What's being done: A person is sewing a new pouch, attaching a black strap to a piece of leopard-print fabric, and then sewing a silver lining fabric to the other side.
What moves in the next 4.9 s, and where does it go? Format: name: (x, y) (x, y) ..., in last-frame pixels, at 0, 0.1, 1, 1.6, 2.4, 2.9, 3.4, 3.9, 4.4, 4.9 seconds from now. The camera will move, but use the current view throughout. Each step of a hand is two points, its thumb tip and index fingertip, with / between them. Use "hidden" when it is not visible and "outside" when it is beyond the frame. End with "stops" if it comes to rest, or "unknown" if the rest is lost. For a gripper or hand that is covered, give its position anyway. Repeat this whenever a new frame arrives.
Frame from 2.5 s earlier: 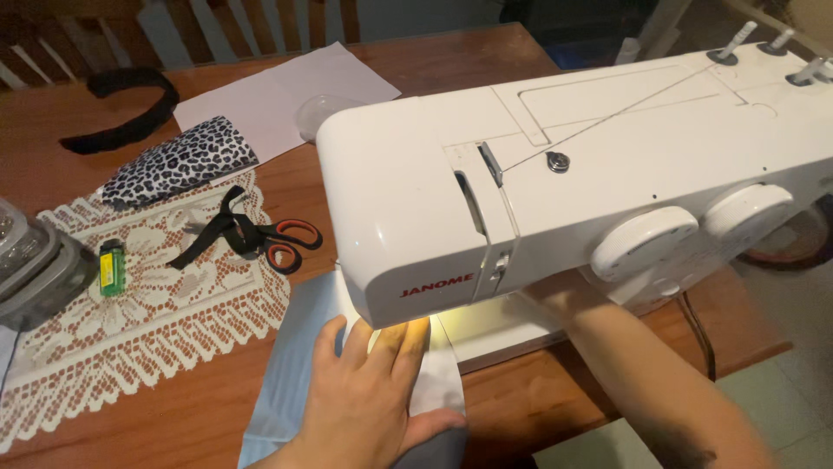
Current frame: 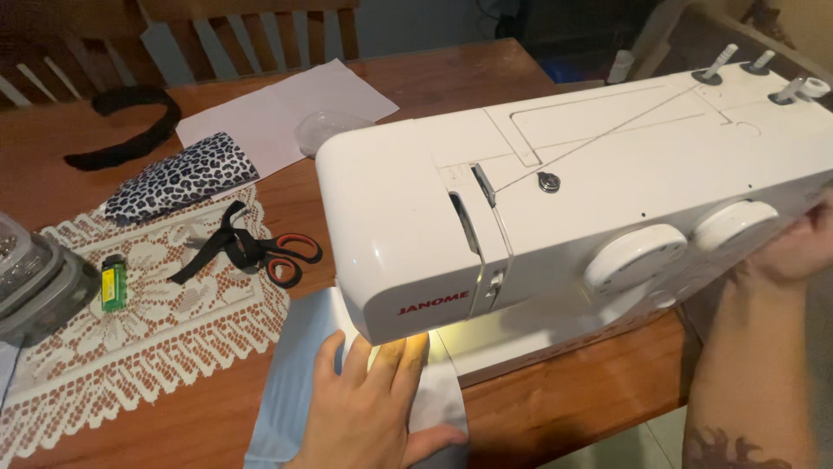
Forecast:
silver lining fabric: (341, 410) (342, 411) (355, 402) (357, 404) (382, 422) (379, 424) (362, 414) (359, 410) (358, 408) (356, 417)
left hand: (471, 434)/(417, 339) (471, 439)/(420, 342) (471, 434)/(428, 335) (476, 444)/(431, 339) (462, 461)/(433, 351) (469, 465)/(443, 355) (474, 457)/(441, 354) (469, 454)/(440, 346) (466, 448)/(435, 340) outside/(446, 377)

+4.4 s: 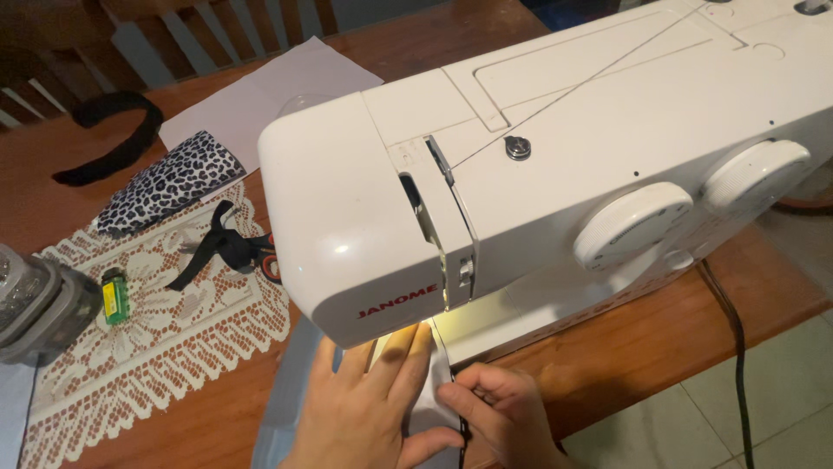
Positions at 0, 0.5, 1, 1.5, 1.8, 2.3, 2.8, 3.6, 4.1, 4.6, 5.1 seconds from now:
silver lining fabric: (354, 404) (352, 414) (351, 417) (345, 406) (341, 398) (341, 391) (341, 389) (341, 394) (339, 389) (339, 383) (339, 381)
left hand: (464, 441)/(426, 329) outside/(439, 368) outside/(441, 370) outside/(437, 366) (441, 466)/(432, 360) (445, 459)/(424, 346) (446, 447)/(420, 337) (442, 468)/(430, 364) (441, 465)/(429, 361) (439, 460)/(424, 353) (436, 448)/(418, 339)
right hand: (442, 392)/(458, 409) (437, 400)/(456, 412) (440, 401)/(459, 419) (444, 394)/(455, 410) (446, 393)/(455, 410) (439, 394)/(454, 419) (440, 403)/(456, 418) (426, 407)/(451, 418) (429, 399)/(451, 413) (429, 404)/(450, 414) (423, 405)/(455, 423)

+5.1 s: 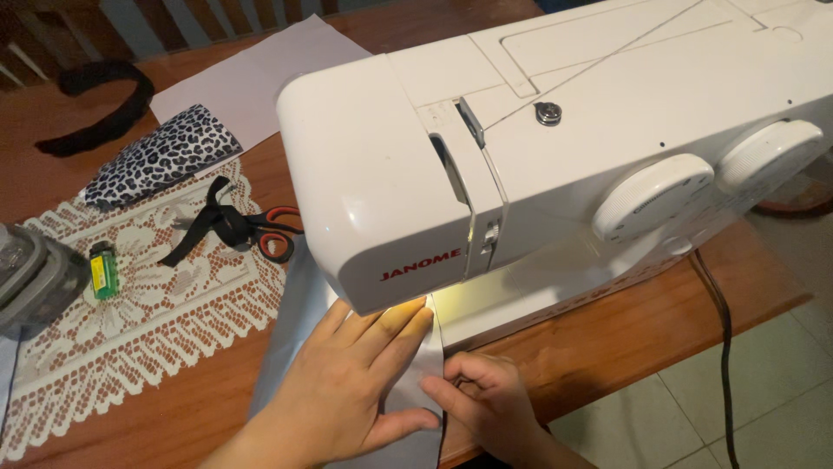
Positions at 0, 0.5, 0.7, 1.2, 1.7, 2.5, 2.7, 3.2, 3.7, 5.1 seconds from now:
silver lining fabric: (344, 357) (342, 355) (343, 354) (346, 355) (343, 349) (343, 341) (342, 339) (341, 335) (343, 336) (332, 327)
left hand: (444, 421)/(427, 316) (441, 413)/(425, 307) (437, 439)/(432, 337) (436, 444)/(431, 343) (441, 443)/(431, 342) (445, 428)/(432, 324) (444, 422)/(432, 321) (446, 410)/(430, 308) (436, 434)/(434, 334) (437, 438)/(434, 333)

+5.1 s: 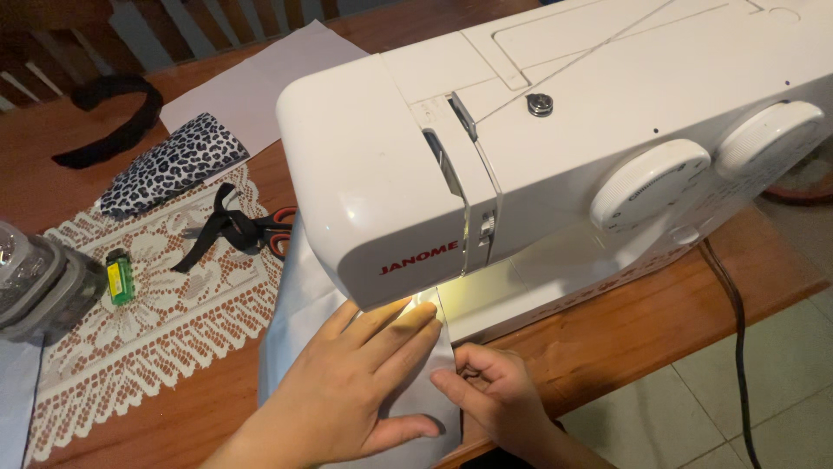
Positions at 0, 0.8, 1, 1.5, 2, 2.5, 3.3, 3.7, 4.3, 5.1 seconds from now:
silver lining fabric: (338, 326) (330, 322) (327, 321) (333, 321) (330, 322) (328, 320) (325, 312) (323, 310) stops
left hand: (443, 432)/(437, 328) (436, 406)/(430, 309) (433, 403)/(428, 306) (434, 458)/(432, 350) (432, 456)/(429, 352) (434, 460)/(429, 348) (439, 439)/(434, 335) (437, 429)/(432, 326) (432, 448)/(434, 345) (429, 459)/(430, 357)

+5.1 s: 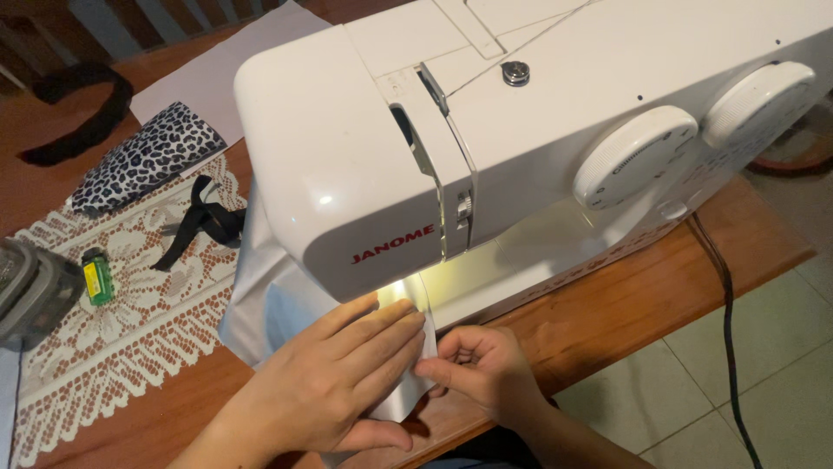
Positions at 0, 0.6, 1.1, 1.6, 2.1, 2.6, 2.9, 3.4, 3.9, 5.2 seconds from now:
silver lining fabric: (302, 300) (301, 295) (302, 293) (299, 287) (293, 284) (288, 288) (288, 285) (290, 284) (282, 282) (279, 260)
left hand: (419, 447)/(417, 345) (422, 449)/(419, 343) (428, 446)/(425, 328) (429, 434)/(424, 319) (420, 419)/(418, 307) (426, 375)/(419, 314) (419, 372)/(418, 317) (417, 372)/(417, 317) (421, 374)/(416, 319) (383, 347)/(410, 308)
right hand: (416, 368)/(437, 380) (420, 366)/(439, 380) (428, 356)/(441, 366) (448, 348)/(442, 341) (446, 329)/(431, 328) (446, 335)/(429, 324) (445, 336)/(429, 324) (446, 339)/(430, 323) (449, 344)/(429, 324) (443, 315)/(425, 294)

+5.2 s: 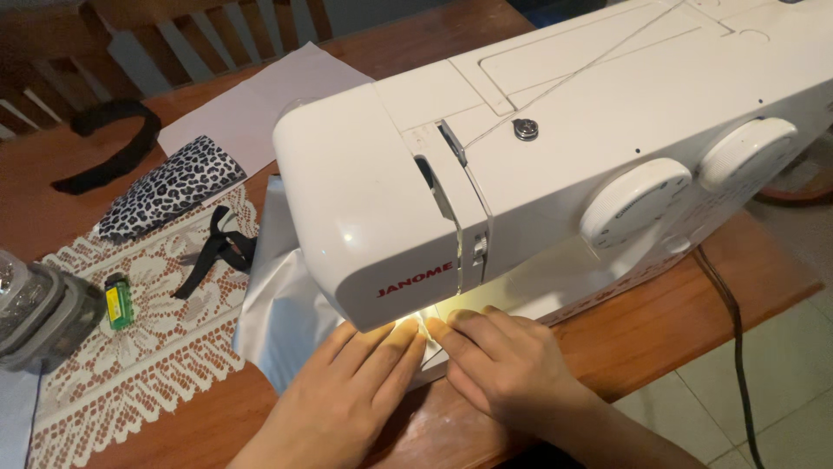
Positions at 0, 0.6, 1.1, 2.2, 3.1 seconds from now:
silver lining fabric: (297, 289) (292, 288) (291, 285) (286, 265) (282, 259)
left hand: (393, 376)/(420, 338) (389, 362)/(414, 329) (385, 352)/(411, 321) (378, 343)/(397, 326) (376, 335)/(398, 322)
right hand: (451, 345)/(434, 324) (448, 340)/(430, 316) (442, 341)/(442, 324) (634, 279)/(668, 251) (637, 275)/(658, 256)

